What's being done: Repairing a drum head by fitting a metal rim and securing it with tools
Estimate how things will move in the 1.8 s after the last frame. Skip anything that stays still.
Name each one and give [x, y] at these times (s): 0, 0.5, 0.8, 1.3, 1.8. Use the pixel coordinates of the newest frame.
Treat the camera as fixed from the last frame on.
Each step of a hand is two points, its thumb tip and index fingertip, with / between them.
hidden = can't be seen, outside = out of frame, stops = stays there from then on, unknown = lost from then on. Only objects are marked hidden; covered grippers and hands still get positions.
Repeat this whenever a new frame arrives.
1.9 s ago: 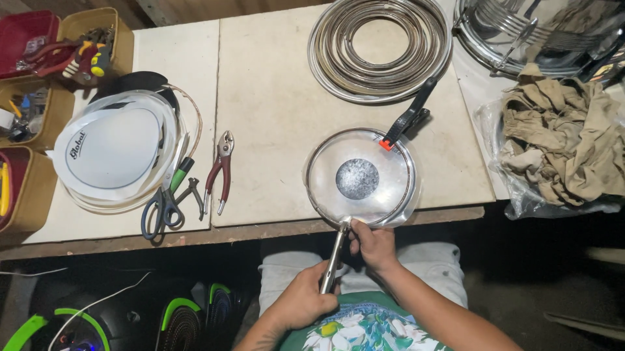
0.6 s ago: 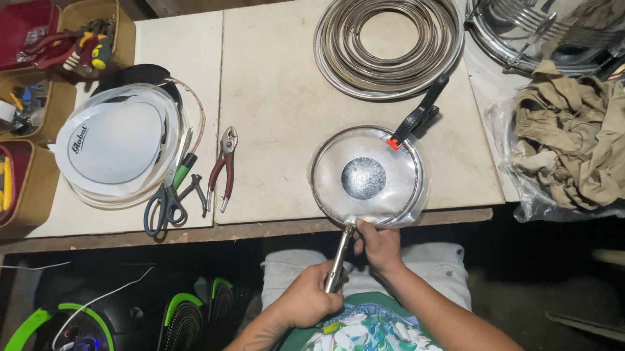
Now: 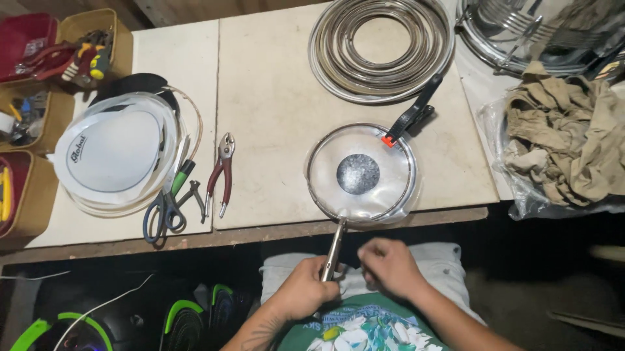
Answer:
silver locking pliers: [333, 253] [335, 244] [338, 241] stops
left hand: [337, 291]/[338, 281] [337, 269]/[334, 273] [340, 266]/[338, 268] [343, 266]/[344, 267] [342, 268]/[347, 268]
right hand: [360, 252]/[359, 261] [326, 311]/[308, 292] [324, 291]/[302, 293] [315, 293]/[299, 298] [315, 293]/[302, 296]

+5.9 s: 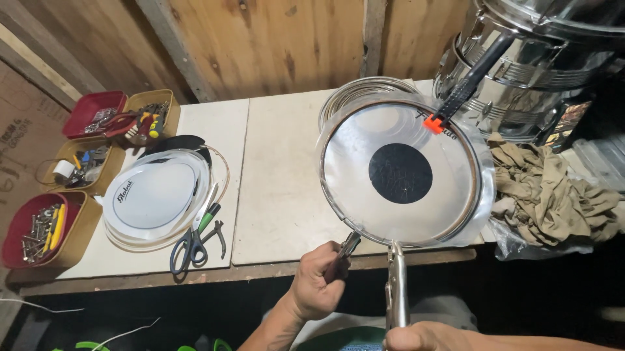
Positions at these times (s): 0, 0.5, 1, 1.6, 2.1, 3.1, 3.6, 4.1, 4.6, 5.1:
clear drum head with metal rim and spring clamp: hidden hidden [388, 180] [345, 219] [343, 221] [339, 221] stops
silver locking pliers: hidden hidden [379, 287] [338, 288] [336, 289] [331, 286] stops
red-handled pliers: [342, 256] [347, 255] [342, 261] [312, 289] [310, 291] [313, 293] [310, 294] [315, 296] [315, 297] [302, 292]
left hand: [337, 274]/[345, 277] [339, 279]/[356, 271] [334, 289]/[343, 285] [310, 316]/[324, 302] [307, 315]/[316, 312] [308, 317]/[320, 310] [305, 321]/[317, 312] [310, 322]/[323, 313] [312, 328]/[321, 325] [296, 319]/[304, 320]

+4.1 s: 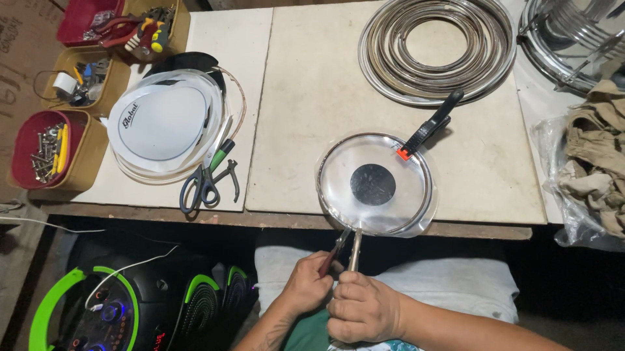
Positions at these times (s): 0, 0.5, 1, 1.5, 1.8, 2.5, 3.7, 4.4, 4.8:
silver locking pliers: [353, 258] [354, 257] [354, 257] [353, 257] [352, 258] [352, 253] [355, 252] [363, 265] [363, 267]
red-handled pliers: [333, 253] [334, 255] [321, 248] [322, 250] [324, 252] [327, 251] [328, 251] [331, 255] [333, 256]
left hand: [325, 279]/[340, 272] [327, 287]/[337, 284] [311, 275]/[319, 277] [311, 280]/[319, 280] [321, 272]/[309, 278] [316, 281]/[326, 280] [317, 279]/[324, 278] [322, 271]/[324, 255] [327, 271]/[329, 266]
right hand: [331, 331]/[333, 324] [329, 321]/[332, 316] [333, 320]/[334, 319] [328, 322]/[331, 318] [329, 321]/[331, 318] [327, 314]/[331, 312] [331, 313]/[333, 312] [330, 323]/[356, 340] [330, 328]/[356, 343]

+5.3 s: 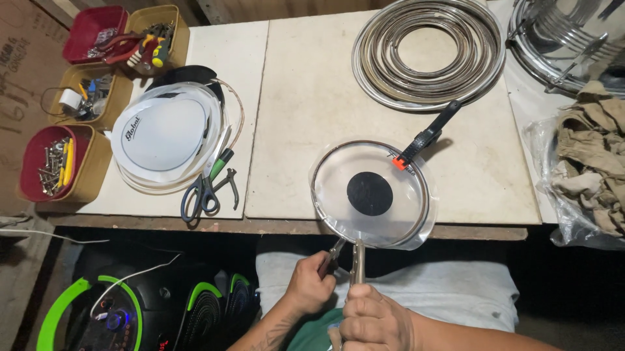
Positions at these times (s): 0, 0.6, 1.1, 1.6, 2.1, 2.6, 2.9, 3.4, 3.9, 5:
clear drum head with metal rim and spring clamp: [370, 193] [368, 189] [368, 188] [371, 187] [373, 177] [374, 180] [374, 180] [374, 180] [383, 178] [432, 149]
silver locking pliers: [358, 270] [351, 259] [350, 255] [351, 256] [348, 263] [333, 260] [306, 257] [277, 161] stops
red-handled pliers: [330, 259] [328, 253] [320, 248] [315, 250] [286, 192] [289, 176] stops
left hand: [327, 277]/[332, 272] [331, 271]/[334, 270] [321, 269]/[318, 273] [317, 273]/[308, 276] [288, 213]/[278, 195] [333, 246]/[357, 251] [302, 258]/[327, 246] [289, 176]/[280, 164] [336, 199]/[323, 185] [373, 207]/[356, 162]
right hand: [327, 329]/[352, 344] [335, 328]/[334, 324] [329, 319]/[331, 316] [329, 317]/[330, 315] [338, 288]/[329, 289] [343, 301]/[324, 289] [379, 277]/[378, 250] [418, 180]/[433, 180] [432, 183]/[440, 174] [497, 183]/[512, 170]

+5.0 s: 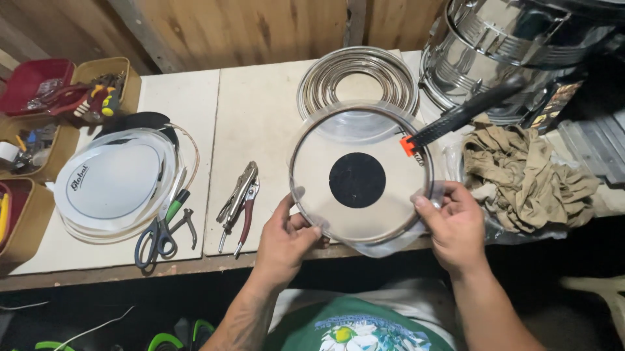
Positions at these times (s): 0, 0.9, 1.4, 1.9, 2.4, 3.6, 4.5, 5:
clear drum head with metal rim and spring clamp: [359, 176] [344, 206] [370, 189] [393, 238] [355, 191] [332, 202] [346, 204] [345, 209]
left hand: [321, 230]/[304, 192] [304, 215]/[276, 182] [296, 239]/[264, 184] [293, 280]/[258, 224] [294, 213]/[289, 188] [275, 205]/[277, 194] [302, 208]/[304, 208] [299, 214]/[301, 213]
right hand: [419, 199]/[429, 187] [409, 226]/[419, 214] [465, 212]/[462, 207] [492, 205]/[472, 205] [425, 200]/[429, 189] [375, 254]/[369, 208] [361, 248]/[361, 226] [351, 244]/[349, 239]

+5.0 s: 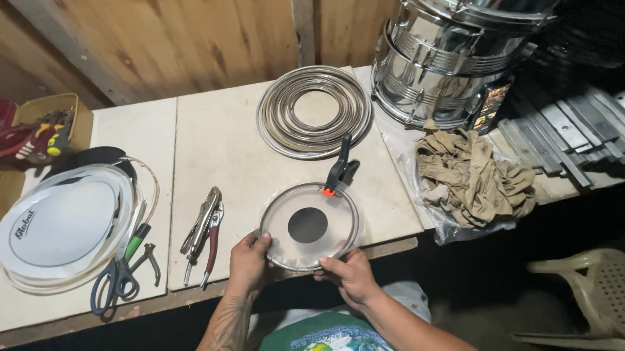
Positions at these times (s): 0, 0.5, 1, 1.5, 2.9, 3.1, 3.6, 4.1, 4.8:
clear drum head with metal rim and spring clamp: [309, 225] [315, 225] [316, 225] [318, 215] [310, 208] stops
silver locking pliers: [201, 226] [201, 226] [204, 221] [205, 220] [273, 286] [291, 290] [294, 286] [297, 286] [299, 285]
left hand: [267, 235]/[270, 234] [229, 244]/[192, 227] [215, 252]/[194, 233] [209, 238]/[195, 234] [271, 332]/[280, 261] [296, 329]/[293, 266] [298, 324]/[297, 261] [306, 323]/[307, 268] [306, 322]/[310, 268]
right hand: [320, 259]/[318, 254] [321, 257]/[324, 255] [321, 259]/[322, 256] [324, 245]/[329, 246] [312, 235]/[318, 244] stops

